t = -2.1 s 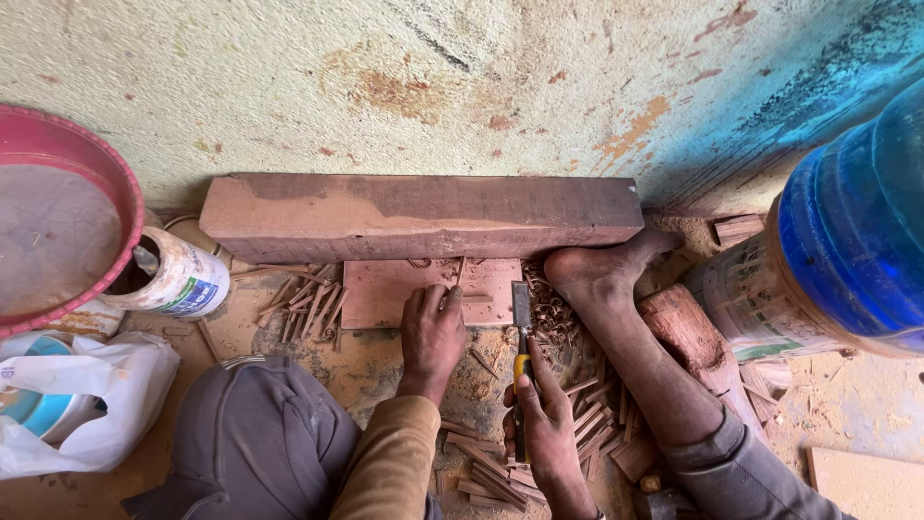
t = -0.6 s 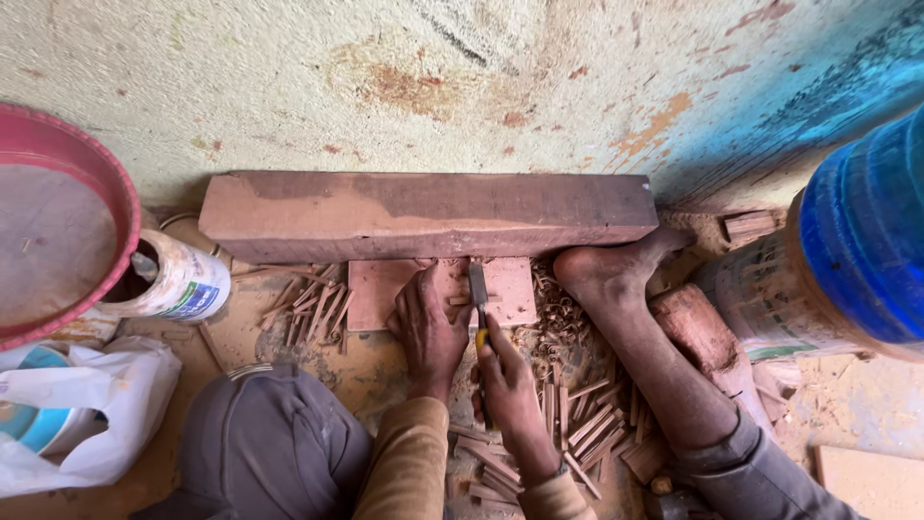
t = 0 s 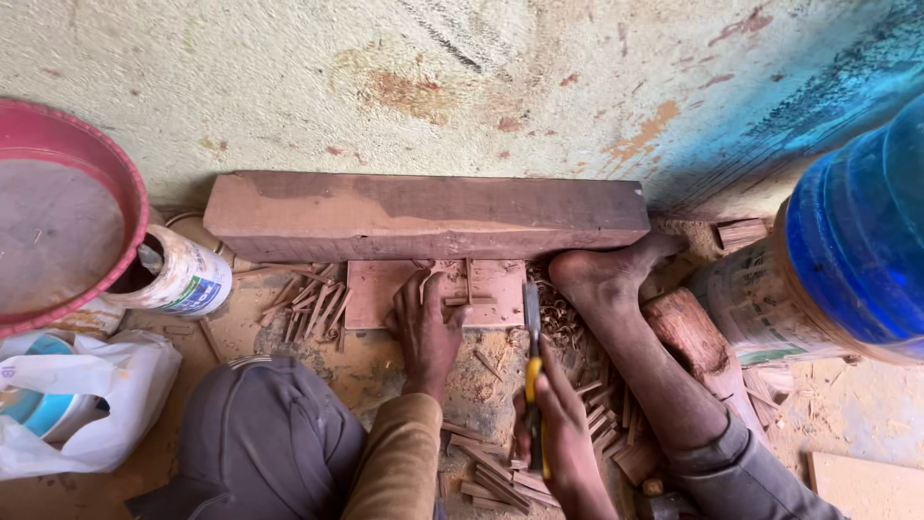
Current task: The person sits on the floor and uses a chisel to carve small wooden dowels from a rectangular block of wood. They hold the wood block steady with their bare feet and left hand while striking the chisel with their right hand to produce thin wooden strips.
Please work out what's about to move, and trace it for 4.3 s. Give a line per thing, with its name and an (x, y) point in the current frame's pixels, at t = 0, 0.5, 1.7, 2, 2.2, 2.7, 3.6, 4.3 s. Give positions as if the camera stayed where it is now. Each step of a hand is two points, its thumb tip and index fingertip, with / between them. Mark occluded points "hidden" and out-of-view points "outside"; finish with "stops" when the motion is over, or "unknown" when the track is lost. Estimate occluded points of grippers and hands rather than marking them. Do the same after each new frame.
chisel with yellow and black handle: (533, 370) (553, 391) (595, 391) (654, 383) (693, 383) (669, 379) (652, 377) (642, 376)
thin wooden dowel: (469, 280) (461, 272) (389, 294) hidden hidden hidden hidden hidden
thin wooden dowel: hidden hidden hidden hidden hidden hidden (568, 376) (561, 350)
left hand: (468, 312)/(441, 271) (465, 270)/(459, 269) (398, 308)/(398, 271) (390, 304)/(387, 277) (497, 393)/(501, 387) (517, 403)/(508, 396) (564, 378)/(573, 368) (558, 350)/(566, 314)
right hand: (543, 382)/(544, 345) (558, 403)/(562, 365) (597, 402)/(599, 355) (657, 394)/(666, 348) (694, 393)/(706, 349) (671, 389)/(682, 349) (653, 385)/(666, 346) (641, 388)/(654, 350)

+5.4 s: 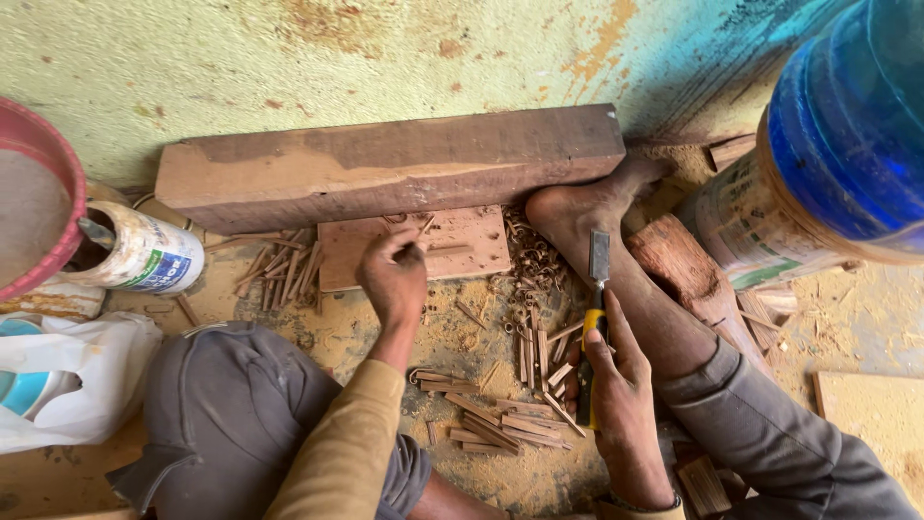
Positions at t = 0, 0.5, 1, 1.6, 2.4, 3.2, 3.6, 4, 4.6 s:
chisel with yellow and black handle: (595, 321) (532, 332) (456, 336) (447, 340) (453, 335) (447, 325) (443, 307) (447, 289) (491, 319)
thin wooden dowel: (417, 237) (433, 237) stops
left hand: (422, 237)/(420, 230) (439, 263)/(405, 237) (435, 267)/(395, 225) (436, 267)/(392, 225) (439, 271)/(395, 228) (434, 267)/(392, 224) (437, 264)/(389, 229) (446, 267)/(391, 232) (435, 264)/(438, 243)
right hand: (593, 334)/(611, 296) (531, 353)/(545, 304) (454, 352)/(466, 309) (445, 359)/(463, 312) (449, 350)/(468, 312) (443, 335)/(461, 301) (438, 318)/(453, 283) (440, 289)/(451, 263) (486, 325)/(506, 289)

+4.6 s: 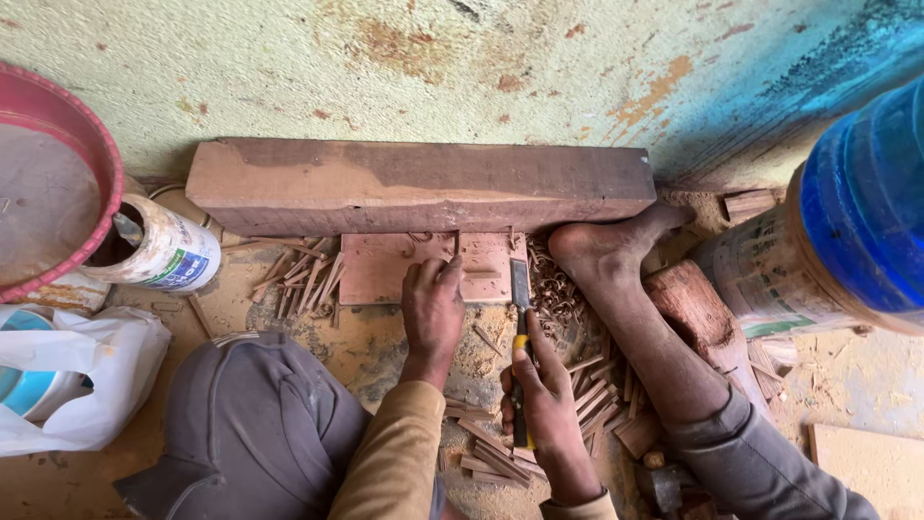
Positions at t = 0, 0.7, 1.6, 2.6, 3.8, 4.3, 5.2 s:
chisel with yellow and black handle: (520, 347) (485, 357) (468, 338) (467, 332) (490, 365) (482, 361) (482, 347)
left hand: (453, 280)/(459, 260) (465, 283)/(425, 239) (460, 269)/(416, 233) (463, 279)/(419, 239) (468, 288)/(427, 246) (467, 286)/(420, 241) (471, 280)/(419, 241)
right hand: (518, 354)/(534, 316) (482, 371)/(495, 329) (468, 339)/(474, 303) (469, 328)/(474, 293) (488, 379)/(498, 332) (480, 360)/(489, 325) (482, 348)/(489, 313)

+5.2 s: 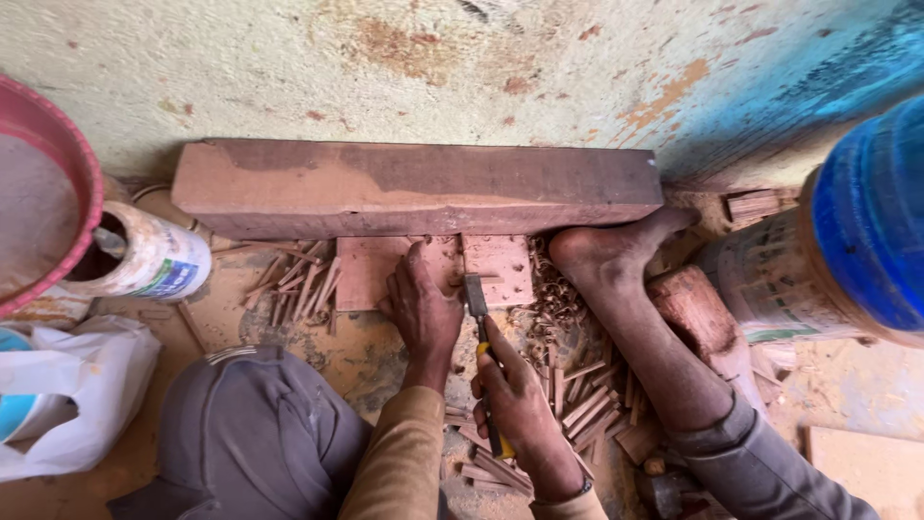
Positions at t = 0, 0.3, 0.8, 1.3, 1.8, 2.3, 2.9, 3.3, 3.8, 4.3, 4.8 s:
chisel with yellow and black handle: (484, 355) (480, 346) (473, 333) (499, 349) (491, 367) (481, 345) (476, 308) (522, 369) (490, 371) (477, 316) (479, 334)
right hand: (484, 357)/(491, 320) (478, 349)/(485, 310) (470, 332)/(480, 298) (500, 348)/(509, 309) (490, 371)/(500, 332) (478, 343)/(484, 306) (473, 311)/(482, 279) (519, 371)/(522, 337) (489, 358)/(499, 319) (476, 306)/(482, 272) (480, 318)/(485, 289)

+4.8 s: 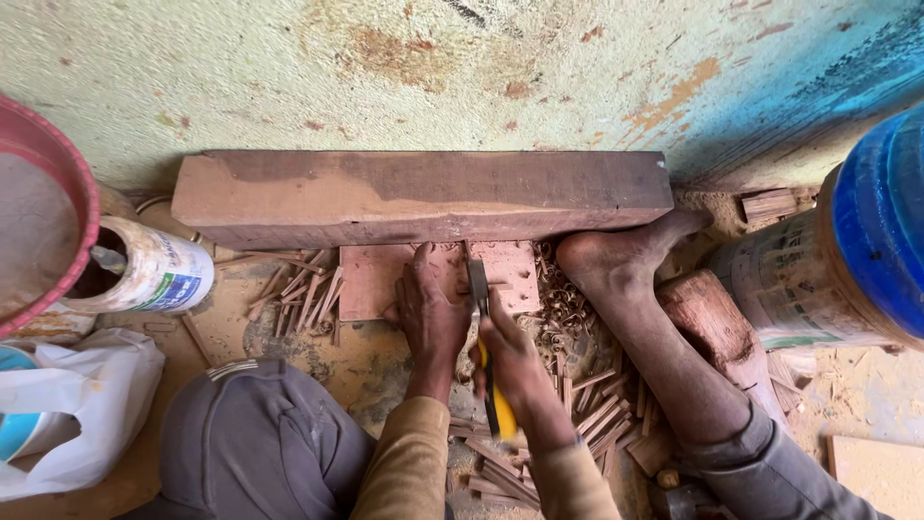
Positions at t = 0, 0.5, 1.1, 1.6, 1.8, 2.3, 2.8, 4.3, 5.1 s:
chisel with yellow and black handle: (485, 341) (486, 347) (490, 321) (548, 405) (539, 408) (524, 397) (494, 379) (481, 366) (481, 322)
left hand: (479, 286)/(426, 243) (480, 285)/(424, 245) (447, 271)/(435, 238) (459, 280)/(450, 278) (470, 288)/(456, 289) (478, 299)/(440, 265) (466, 296)/(434, 257) (447, 281)/(422, 241) (430, 279)/(417, 245)
right hand: (486, 325)/(492, 294) (486, 325)/(489, 294) (495, 302)/(497, 272) (549, 387)/(561, 350) (540, 388)/(552, 350) (521, 387)/(534, 343) (491, 368)/(497, 326) (477, 328)/(485, 293) (480, 302)/(485, 273)

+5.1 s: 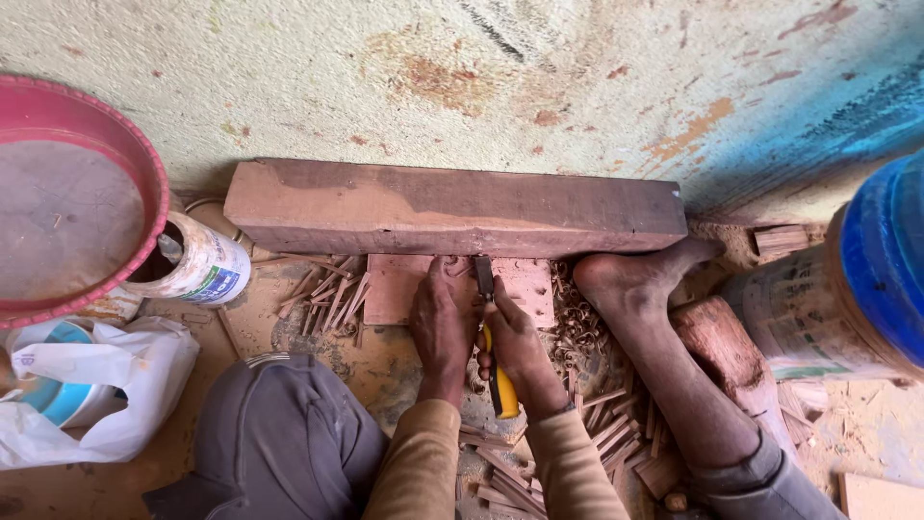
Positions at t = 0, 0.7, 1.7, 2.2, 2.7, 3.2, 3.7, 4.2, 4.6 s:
chisel with yellow and black handle: (491, 331) (549, 399) (491, 346) (488, 337) (519, 340) (540, 403) (529, 402) (531, 401) (586, 417)
thin wooden dowel: (474, 274) (471, 277) (476, 274) (472, 276) (481, 282) (470, 279) (474, 278) (446, 278) (471, 265)
left hand: (444, 288)/(434, 255) (475, 306)/(483, 291) (481, 300)/(441, 253) (472, 302)/(445, 257) (475, 311)/(455, 262) (469, 302)/(464, 294) (475, 297)/(467, 282) (439, 288)/(439, 276) (475, 274)/(484, 263)
right hand: (492, 311)/(497, 285) (550, 385)/(566, 345) (490, 335)/(500, 305) (487, 321)/(496, 291) (509, 323)/(511, 291) (542, 390)/(558, 351) (529, 388)/(543, 349) (529, 386)/(546, 347) (593, 406)/(612, 359)

